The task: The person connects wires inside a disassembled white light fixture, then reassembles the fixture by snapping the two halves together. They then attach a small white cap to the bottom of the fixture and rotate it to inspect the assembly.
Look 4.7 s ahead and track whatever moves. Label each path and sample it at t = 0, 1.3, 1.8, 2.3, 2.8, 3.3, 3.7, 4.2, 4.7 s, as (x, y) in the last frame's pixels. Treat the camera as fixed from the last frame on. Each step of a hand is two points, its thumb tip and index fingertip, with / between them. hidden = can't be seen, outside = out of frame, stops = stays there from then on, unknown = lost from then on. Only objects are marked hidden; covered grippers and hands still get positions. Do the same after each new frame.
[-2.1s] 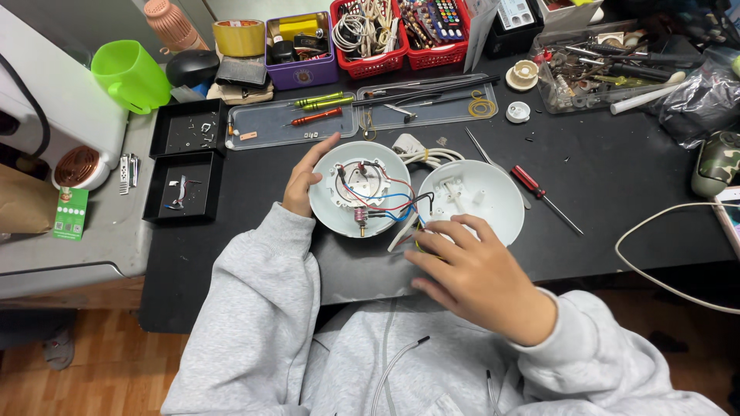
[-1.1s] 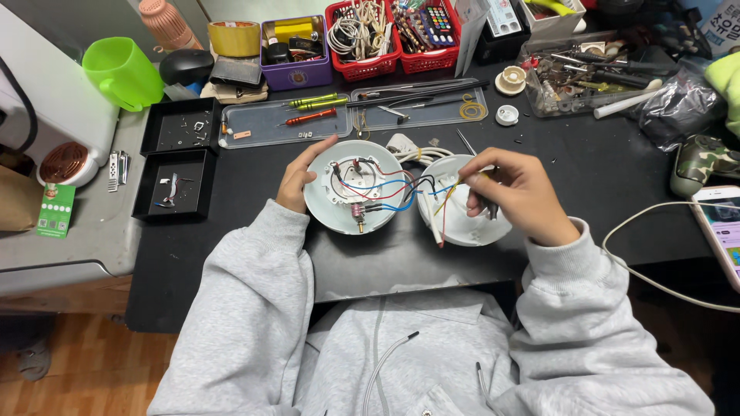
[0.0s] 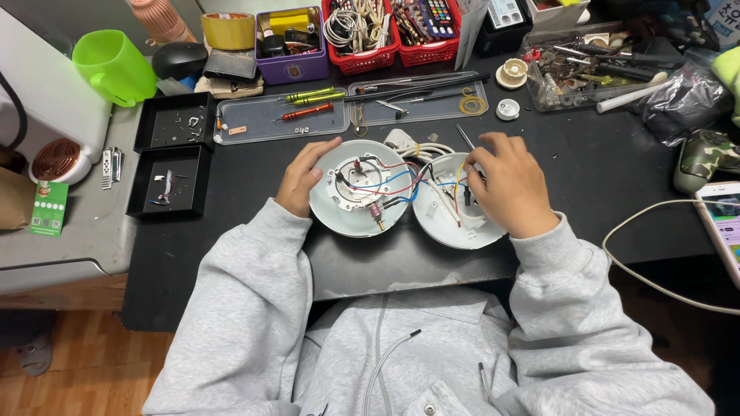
white domed housing half with label and cord: (460, 202) (459, 208) (442, 216) (443, 217) (445, 220) (444, 221) (444, 220) (443, 222) (451, 214)
round housing half with wired metal plate: (360, 188) (340, 188) stops
left hand: (320, 169)/(338, 139) (367, 239)/(381, 207) (425, 270)/(442, 246) (428, 265)/(447, 246) (425, 270)/(437, 261) (416, 276)/(430, 266) (414, 269)/(424, 260) (407, 267)/(422, 259) (384, 282)/(402, 256)
right hand: (474, 170)/(473, 169) (476, 170)/(477, 169) (453, 186)/(441, 161) (461, 221)/(479, 162) (457, 213)/(461, 171) (458, 216)/(463, 167) (465, 210)/(473, 168) (465, 238)/(477, 176) (494, 213)/(490, 188)

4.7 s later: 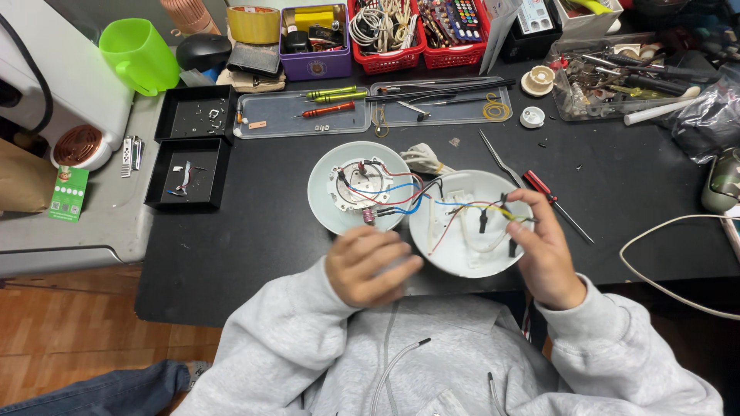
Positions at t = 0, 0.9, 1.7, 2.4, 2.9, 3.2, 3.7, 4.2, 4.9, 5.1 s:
white domed housing half with label and cord: (469, 223) (482, 201) (480, 189) (425, 188) (409, 190) (404, 187) (405, 189) (405, 188) (393, 199) (393, 202)
round housing half with wired metal plate: (361, 190) (375, 199) (391, 205) (364, 206) (352, 217) hidden hidden hidden hidden hidden
left hand: (402, 289)/(421, 264) (362, 230)/(330, 177) (384, 245)/(360, 193) (384, 243)/(361, 191) (380, 243)/(349, 188) (378, 240)/(340, 184) (337, 222)/(344, 189) (342, 217)/(344, 191) (349, 217)/(337, 189) (344, 216)/(333, 184)
right hand: (514, 224)/(511, 198) (501, 204)/(513, 187) (470, 213)/(471, 190) (383, 206)/(370, 200) (358, 199)/(348, 193) (345, 197)/(338, 192) (351, 194)/(346, 195) (346, 197)/(341, 197) (323, 208)/(322, 207) (325, 210)/(328, 214)

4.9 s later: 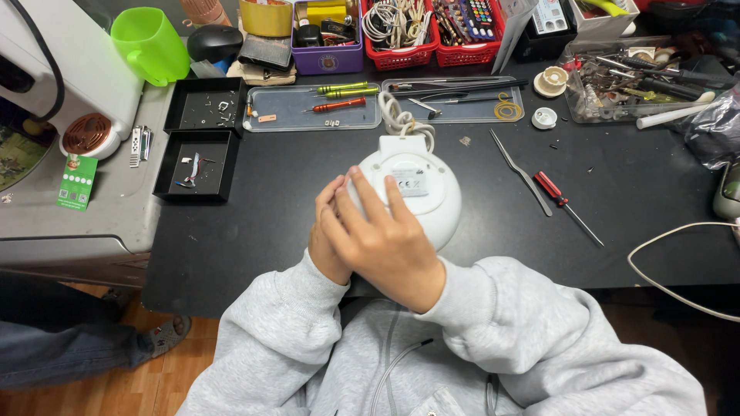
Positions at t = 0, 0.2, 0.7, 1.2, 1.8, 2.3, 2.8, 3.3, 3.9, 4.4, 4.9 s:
white domed housing half with label and cord: (407, 196) (407, 199) (408, 198) (408, 194) (407, 199) (408, 199) (408, 197) (407, 195) (404, 186) stops
left hand: (360, 213)/(349, 185) (356, 212)/(345, 180) (365, 227)/(342, 187) (385, 237)/(347, 182) (391, 257)/(349, 174) (392, 251)/(350, 174) (393, 257)/(349, 177) (391, 253)/(340, 177) (393, 250)/(342, 172) (395, 242)/(340, 170) (390, 243)/(342, 168)
right hand: (339, 202)/(337, 202) (340, 204)/(342, 209) (333, 215)/(315, 200) (355, 247)/(330, 240) (426, 243)/(441, 163) (430, 239)/(441, 169) (431, 243)/(438, 178) (433, 238)/(431, 187) (443, 221)/(433, 174) (454, 199)/(434, 165) (458, 215)/(427, 150)

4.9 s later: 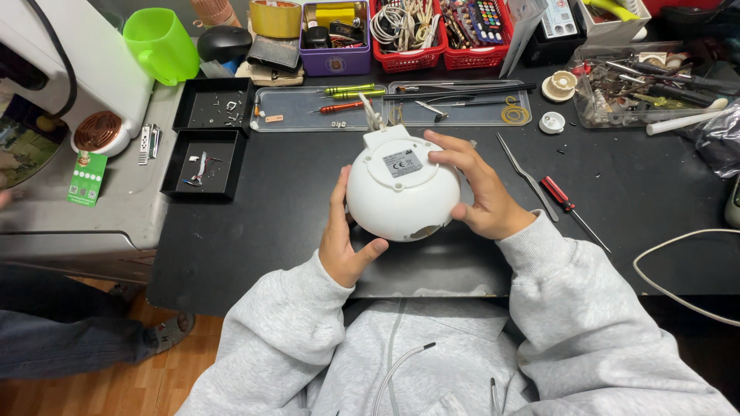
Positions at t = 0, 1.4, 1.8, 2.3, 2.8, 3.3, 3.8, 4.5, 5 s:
white domed housing half with label and cord: (404, 186) (408, 206) (408, 207) (410, 208) (410, 210) (413, 214) (412, 214) (413, 217) (409, 213)
left hand: (391, 245)/(345, 170) (376, 261)/(353, 177) (374, 261)/(351, 179) (382, 261)/(354, 177) (384, 266)/(356, 179) (384, 270)/(361, 184) (386, 279)/(361, 182) (395, 281)/(365, 182) (391, 276)/(357, 174)
right hand: (459, 219)/(430, 153) (440, 280)/(438, 171) (438, 267)/(440, 176) (439, 258)/(442, 181) (437, 227)/(444, 185) (439, 229)/(446, 189) (438, 235)/(446, 191) (431, 236)/(447, 199) (435, 282)/(438, 204)

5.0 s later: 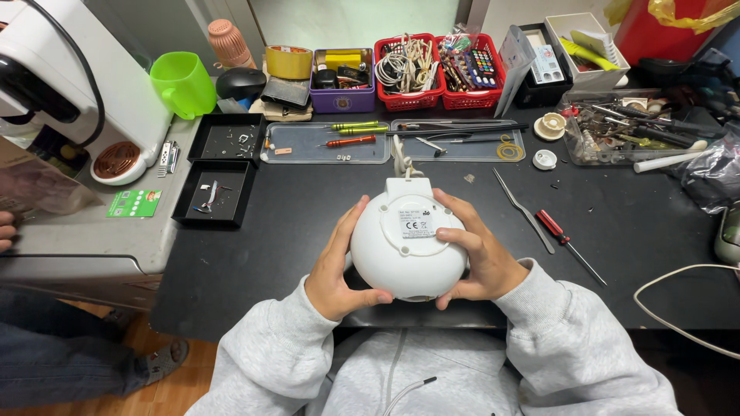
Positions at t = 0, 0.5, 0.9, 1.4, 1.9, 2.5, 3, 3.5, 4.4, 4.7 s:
white domed housing half with label and cord: (409, 242) (410, 238) (410, 237) (413, 234) (413, 235) (412, 234) (412, 232) (421, 201) (427, 190) (427, 190)
left hand: (392, 303)/(361, 203) (394, 295)/(363, 201) (395, 293)/(362, 199) (402, 291)/(366, 202) (402, 294)/(365, 205) (402, 297)/(364, 206) (391, 293)/(366, 201) (395, 245)/(385, 164) (410, 226)/(390, 149) (411, 227)/(391, 150)
right hand: (435, 309)/(437, 233) (431, 297)/(438, 238) (429, 290)/(436, 239) (435, 288)/(439, 234) (437, 290)/(438, 234) (438, 285)/(436, 231) (440, 284)/(434, 229) (444, 244)/(440, 197) (448, 235)/(446, 181) (447, 235)/(445, 184)

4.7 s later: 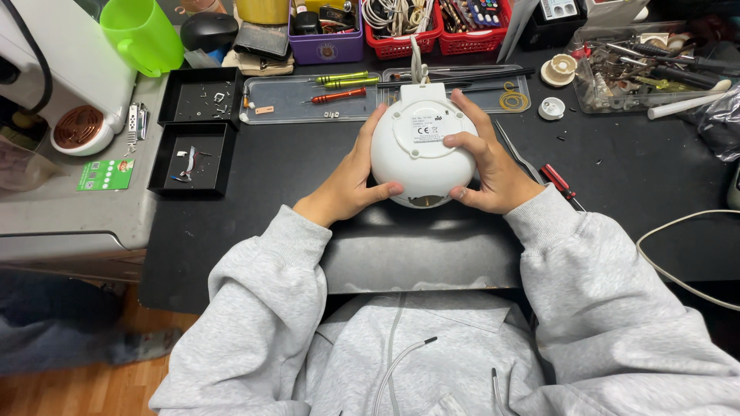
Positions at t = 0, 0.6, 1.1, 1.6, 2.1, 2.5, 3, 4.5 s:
white domed housing half with label and cord: (423, 148) (421, 151) (423, 151) (423, 149) (424, 146) (410, 127) stops
small white round cap: (552, 109) (552, 109) (552, 109) (548, 105) (532, 107) (478, 160) (462, 171) (464, 170)
left hand: (406, 190)/(382, 105) (406, 201)/(379, 110) (412, 206)/(375, 102) (413, 205)/(387, 114) (418, 206)/(384, 115) (424, 185)/(364, 105) stops
right hand: (445, 197)/(443, 140) (452, 199)/(446, 135) (515, 106)/(527, 61) (535, 118)/(551, 101) (524, 112)/(525, 101) (474, 173)/(481, 137) (464, 185)/(470, 157) (459, 185)/(471, 159)

